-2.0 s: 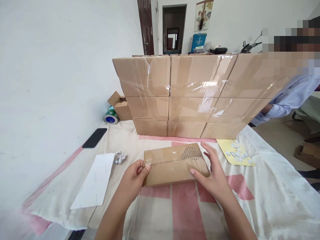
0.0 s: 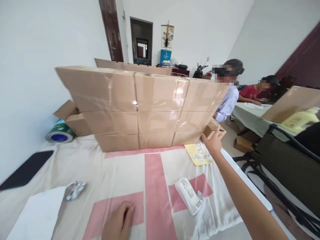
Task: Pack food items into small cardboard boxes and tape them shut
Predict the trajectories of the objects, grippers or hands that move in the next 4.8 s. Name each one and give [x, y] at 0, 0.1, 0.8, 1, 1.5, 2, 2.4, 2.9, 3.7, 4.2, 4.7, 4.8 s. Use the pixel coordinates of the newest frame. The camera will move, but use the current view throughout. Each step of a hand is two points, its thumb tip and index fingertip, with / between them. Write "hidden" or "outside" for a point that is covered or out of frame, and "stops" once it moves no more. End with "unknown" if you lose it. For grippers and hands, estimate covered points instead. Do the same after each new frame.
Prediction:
small plain cardboard box: [76, 120] [76, 120] [71, 117] [77, 116] [73, 116] [11, 120] [102, 185] [148, 208] [159, 212] [141, 207] [140, 207] [140, 209]
green food canister: [61, 132] [61, 132] [51, 129] [56, 129] [51, 129] outside outside [39, 236] [147, 170] [153, 181] [147, 200] [145, 202]
right hand: [200, 136]/[216, 128] [195, 136]/[209, 126] [67, 136]/[71, 119] [69, 130]/[76, 118] [66, 137]/[74, 133] [8, 167]/[29, 160] [129, 218]/[131, 199] [182, 200]/[177, 189] [152, 197]/[151, 150] [165, 201]/[151, 164] [159, 215]/[142, 182] [156, 218]/[141, 185]

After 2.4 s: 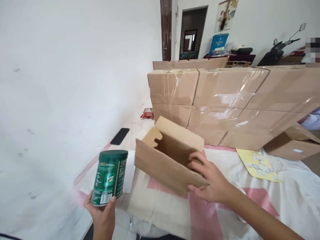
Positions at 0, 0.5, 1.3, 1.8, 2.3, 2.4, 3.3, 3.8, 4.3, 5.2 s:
small plain cardboard box: [171, 156] [205, 187] [213, 196] [199, 183] [198, 183] [198, 184] [200, 185] [204, 184] [205, 188] [202, 183]
green food canister: [110, 177] [141, 171] [207, 156] [206, 169] [196, 183] [193, 185] [198, 188] [198, 188] [198, 188] hidden
right hand: [188, 187]/[188, 175] [243, 196]/[239, 183] [210, 180]/[213, 141] [217, 191]/[205, 154] [207, 201]/[193, 167] [204, 202]/[190, 170] [216, 185]/[216, 184] [233, 181]/[226, 167] [255, 226]/[244, 183] [232, 190]/[232, 173]

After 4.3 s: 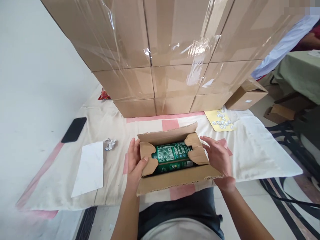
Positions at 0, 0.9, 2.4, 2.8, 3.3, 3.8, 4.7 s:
small plain cardboard box: [174, 159] [172, 154] [170, 149] [170, 149] [168, 149] [167, 148] [166, 147]
left hand: [146, 156]/[132, 139] [141, 156]/[148, 158] [173, 163]/[178, 148] stops
right hand: [216, 177]/[209, 142] [200, 150]/[200, 135] [215, 154]/[215, 161] [211, 154]/[219, 162] [213, 152]/[218, 163] [214, 153]/[219, 164] [213, 156]/[226, 170]

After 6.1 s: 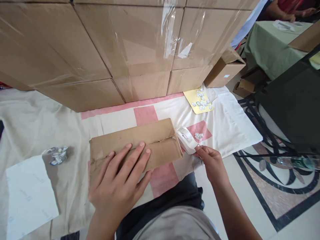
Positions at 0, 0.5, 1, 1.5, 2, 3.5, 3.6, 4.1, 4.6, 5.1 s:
strip of clear tape: hidden [197, 149] [197, 148] [197, 149] [198, 149] hidden hidden [149, 197] [151, 194] [146, 184]
left hand: [148, 164]/[149, 149] [148, 164]/[148, 150] [148, 164]/[147, 149] [149, 164]/[149, 148] [150, 162]/[149, 147] [153, 221]/[151, 207] [147, 213]/[146, 208] [136, 205]/[137, 209] [151, 194]/[151, 194] [149, 187]/[149, 189]
right hand: [196, 146]/[208, 161] [196, 146]/[210, 159] [196, 147]/[210, 159] [195, 146]/[210, 159] [197, 147]/[210, 159] [150, 225]/[156, 239] [147, 221]/[149, 234] [153, 201]/[157, 211] [154, 200]/[163, 211] [147, 192]/[155, 197]

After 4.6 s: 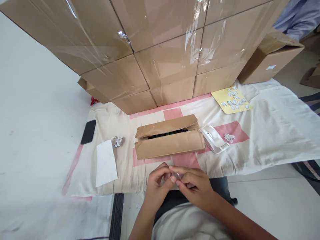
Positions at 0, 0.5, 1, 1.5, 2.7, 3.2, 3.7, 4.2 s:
strip of clear tape: [175, 176] [172, 168] [164, 175] [135, 159] [142, 140] stops
left hand: [175, 175]/[176, 178] [174, 170]/[174, 173] [159, 178]/[159, 180] [137, 159]/[132, 156] [141, 135]/[126, 132] [143, 135]/[129, 134] [140, 135]/[128, 136] [143, 136]/[132, 138]
right hand: [177, 180]/[185, 191] [172, 174]/[179, 180] [161, 176]/[166, 176] [158, 147]/[153, 135] [158, 144]/[155, 132] stops

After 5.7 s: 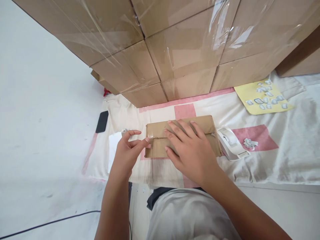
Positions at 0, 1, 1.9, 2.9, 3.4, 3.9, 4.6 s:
strip of clear tape: [150, 139] [151, 139] [151, 135] [144, 146] [140, 171] [148, 179] [158, 179]
left hand: [150, 137]/[140, 135] [153, 137]/[139, 143] [154, 137]/[146, 139] [145, 137]/[139, 149] [132, 159]/[140, 162] [125, 166]/[129, 166] [157, 182]/[160, 183]

